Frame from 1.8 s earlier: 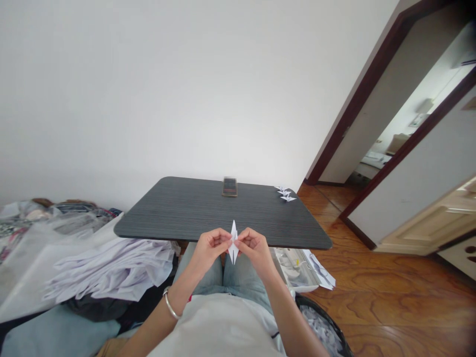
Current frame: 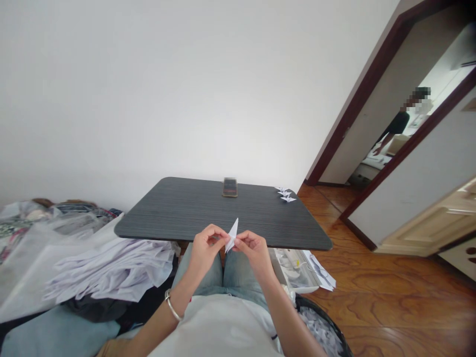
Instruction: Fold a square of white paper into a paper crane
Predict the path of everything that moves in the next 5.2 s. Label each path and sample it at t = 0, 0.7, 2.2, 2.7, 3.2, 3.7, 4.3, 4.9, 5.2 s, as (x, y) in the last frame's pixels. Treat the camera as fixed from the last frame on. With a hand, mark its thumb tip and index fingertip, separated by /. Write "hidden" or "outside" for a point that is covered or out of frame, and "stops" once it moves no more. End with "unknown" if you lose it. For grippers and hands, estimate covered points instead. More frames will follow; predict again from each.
white folded paper crane: (231, 237) (235, 235) (232, 248) (234, 247) (233, 244) (233, 245) (234, 244) (230, 240) (229, 241)
left hand: (229, 238)/(228, 240) (237, 244)/(235, 240) (233, 241)/(234, 244) (234, 243)/(233, 243) (232, 243)/(226, 241) (233, 245)/(232, 242) (232, 242)/(235, 241) (229, 236)/(228, 233) (228, 234)/(230, 234)

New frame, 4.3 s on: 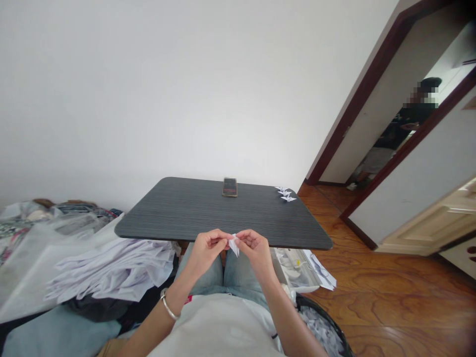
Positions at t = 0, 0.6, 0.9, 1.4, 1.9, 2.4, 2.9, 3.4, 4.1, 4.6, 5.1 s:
left hand: (232, 241)/(235, 241) (229, 235)/(228, 233) (228, 234)/(230, 234) (233, 241)/(231, 243) (232, 241)/(231, 243) (232, 241)/(232, 246) (231, 237)/(231, 244) (231, 237)/(230, 245) (232, 242)/(239, 243) (236, 243)/(227, 240) (232, 240)/(225, 235)

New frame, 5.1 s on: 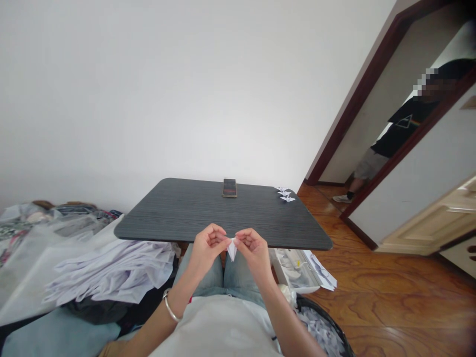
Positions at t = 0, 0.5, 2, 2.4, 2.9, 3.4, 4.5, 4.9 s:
white folded paper crane: (232, 249) (231, 241) (232, 238) (232, 238) (231, 240) (232, 243) stops
left hand: (232, 241)/(225, 236) (229, 237)/(227, 239) (230, 240)/(232, 241) (228, 240)/(230, 243) (228, 239)/(229, 240) (230, 239)/(232, 241) (229, 236)/(230, 235) (231, 239)/(228, 248)
right hand: (234, 240)/(237, 237) (233, 240)/(234, 241) (236, 243)/(231, 242) (235, 242)/(233, 242) (237, 242)/(236, 238) (236, 241)/(233, 242) (230, 244)/(232, 249) (231, 246)/(234, 251)

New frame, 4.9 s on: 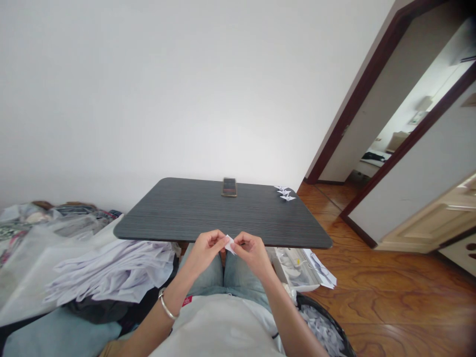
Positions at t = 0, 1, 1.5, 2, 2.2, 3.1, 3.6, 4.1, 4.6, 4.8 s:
white folded paper crane: (230, 244) (227, 239) (233, 235) (234, 237) (237, 238) (233, 241) (234, 244) stops
left hand: (231, 238)/(228, 246) (227, 233)/(222, 242) (228, 237)/(230, 234) (229, 237)/(230, 240) (231, 239)/(227, 241) (235, 242)/(235, 238) (235, 245)/(237, 244) (237, 250)/(237, 249) stops
right hand: (231, 245)/(234, 250) (231, 244)/(230, 238) (236, 239)/(237, 231) (238, 238)/(239, 232) (243, 235)/(243, 230) (240, 238)/(239, 240) (239, 242)/(241, 244) (239, 248)/(242, 246) stops

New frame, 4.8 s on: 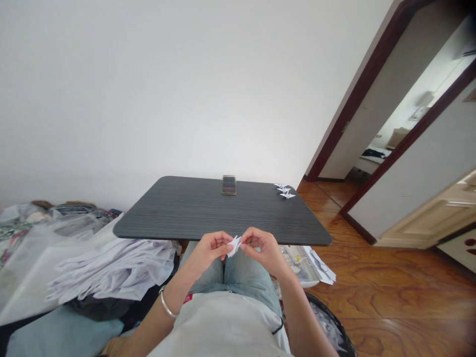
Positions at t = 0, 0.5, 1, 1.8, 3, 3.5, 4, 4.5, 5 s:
right hand: (241, 246)/(240, 246) (244, 247)/(241, 250) (245, 245)/(241, 249) (243, 243)/(239, 242) (242, 243)/(243, 248) (243, 242)/(252, 240) (241, 240)/(240, 240) (245, 239)/(241, 243) (247, 243)/(241, 247)

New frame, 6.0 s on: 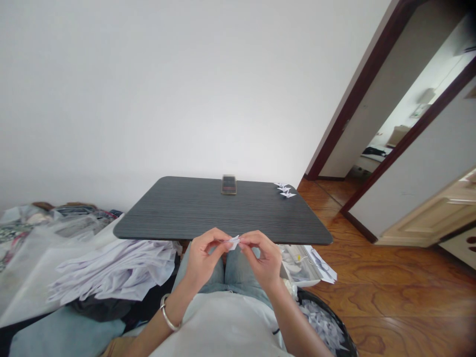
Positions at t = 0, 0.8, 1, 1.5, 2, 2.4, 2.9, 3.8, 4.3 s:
right hand: (243, 244)/(238, 245) (242, 244)/(241, 250) (242, 246)/(241, 251) (241, 249)/(239, 254) (240, 249)/(241, 256) (242, 249)/(243, 257) (242, 248)/(244, 257) (240, 244)/(238, 246) (238, 243)/(238, 246)

